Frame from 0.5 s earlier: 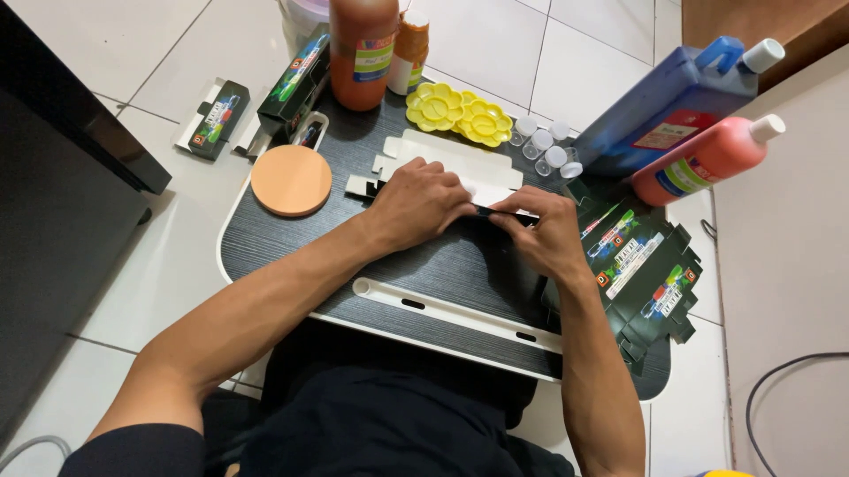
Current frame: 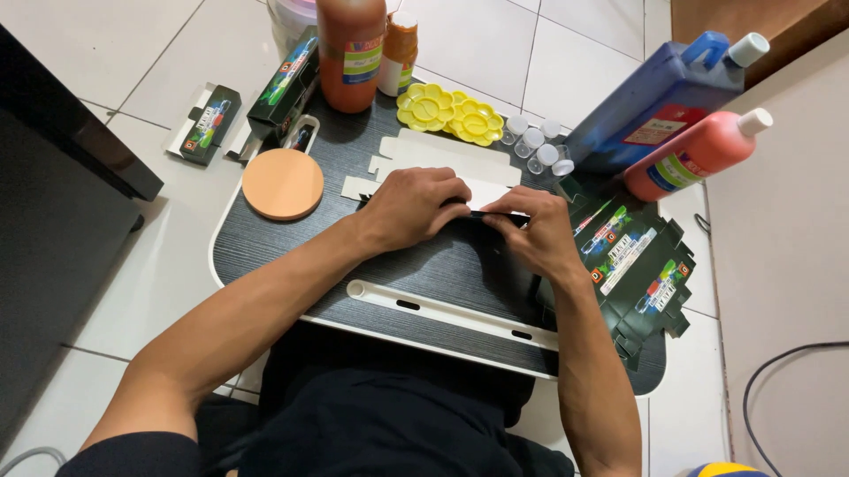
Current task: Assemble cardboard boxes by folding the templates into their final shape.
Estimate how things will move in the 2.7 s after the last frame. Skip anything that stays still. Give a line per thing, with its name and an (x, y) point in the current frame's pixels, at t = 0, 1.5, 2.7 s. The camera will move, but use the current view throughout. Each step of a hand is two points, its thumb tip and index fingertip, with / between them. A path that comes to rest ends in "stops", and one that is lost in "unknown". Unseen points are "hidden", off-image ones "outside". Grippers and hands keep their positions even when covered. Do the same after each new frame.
dark green cardboard box template: (458, 176) (469, 192) (458, 203)
left hand: (469, 208)/(465, 199) (438, 168)/(416, 144) (447, 141)/(435, 176)
right hand: (484, 218)/(482, 212) (488, 189)/(520, 173) (472, 203)/(493, 188)

